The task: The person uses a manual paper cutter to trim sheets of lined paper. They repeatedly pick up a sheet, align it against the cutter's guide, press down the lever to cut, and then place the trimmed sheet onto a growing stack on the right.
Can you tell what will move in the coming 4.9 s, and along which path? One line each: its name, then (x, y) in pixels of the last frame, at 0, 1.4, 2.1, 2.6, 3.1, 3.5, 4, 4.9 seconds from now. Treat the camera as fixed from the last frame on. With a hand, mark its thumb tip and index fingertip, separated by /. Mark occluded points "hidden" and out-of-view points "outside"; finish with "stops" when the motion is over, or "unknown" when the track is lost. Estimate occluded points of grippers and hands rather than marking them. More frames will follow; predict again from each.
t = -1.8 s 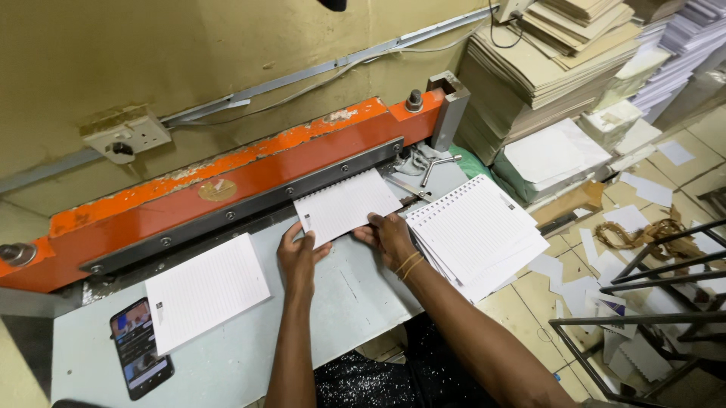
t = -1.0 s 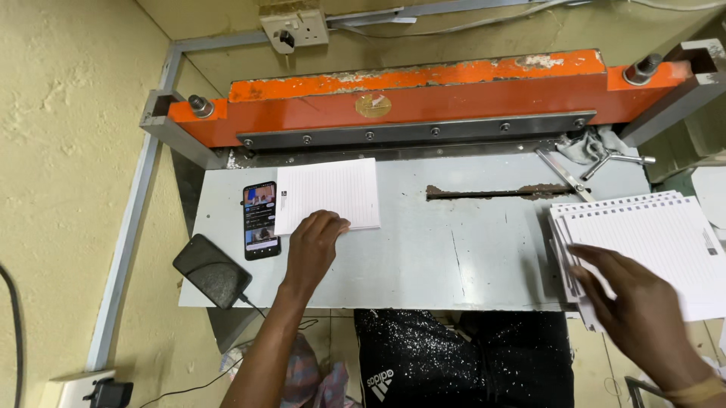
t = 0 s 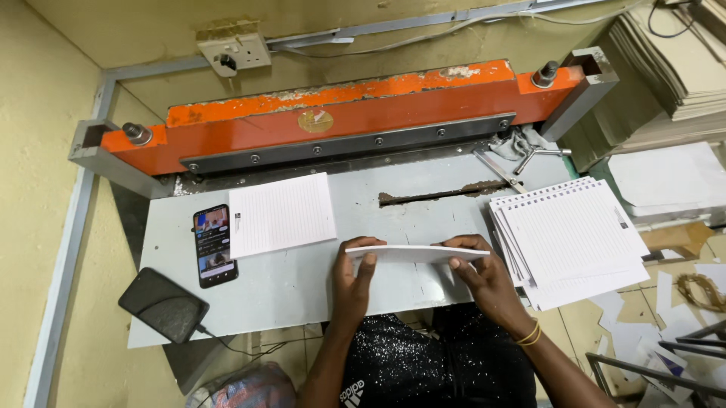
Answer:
batch of lined paper sheets: (416, 253) (432, 175) (432, 175) (429, 173) (642, 191) (585, 226) stops
batch of lined paper sheets: (281, 214) (281, 214) (281, 214) (281, 214) (281, 214) (283, 211) (314, 219) (421, 258)
left hand: (369, 254)/(371, 244) (390, 192)/(380, 181) (391, 201)/(383, 190) (328, 251)/(324, 238) (310, 243)/(308, 238) (298, 233)/(300, 232) (256, 236)/(247, 228) (379, 245)/(353, 233)
right hand: (449, 260)/(443, 249) (456, 194)/(452, 197) (456, 192)/(454, 194) (453, 189)/(456, 192) (631, 259)/(625, 240) (463, 220)/(450, 216) (358, 219)/(355, 216) (464, 275)/(456, 271)

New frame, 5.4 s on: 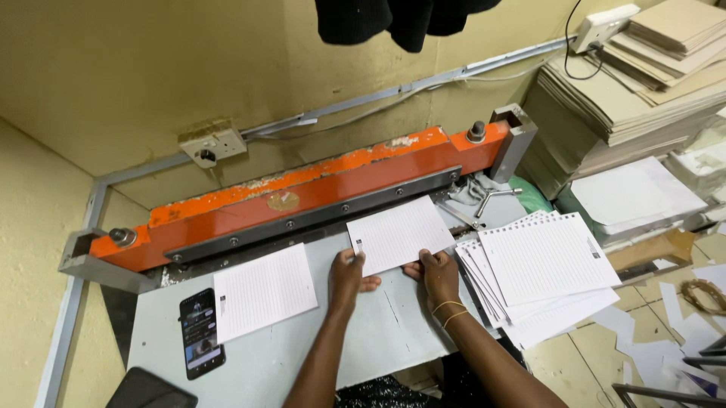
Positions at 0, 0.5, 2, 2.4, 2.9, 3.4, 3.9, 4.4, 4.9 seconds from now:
batch of lined paper sheets: (399, 235) (401, 228) (568, 219) (545, 254) stops
batch of lined paper sheets: (264, 291) (264, 291) (264, 291) (258, 285) (360, 311) (400, 306) (396, 252) (398, 223) (397, 224)
left hand: (361, 250)/(356, 248) (364, 251)/(355, 240) (285, 309)/(288, 305) (274, 309)/(276, 304) (301, 309)/(306, 291) (362, 314)/(359, 305) (360, 252)/(350, 251) (361, 251)/(352, 240) (357, 276)/(349, 266)
right hand: (423, 250)/(419, 254) (423, 239)/(421, 243) (592, 275)/(578, 249) (369, 266)/(361, 278) (399, 296)/(424, 302) (436, 308)/(435, 315) (422, 276)/(417, 289) (422, 238)/(417, 242) (420, 236)/(419, 241)

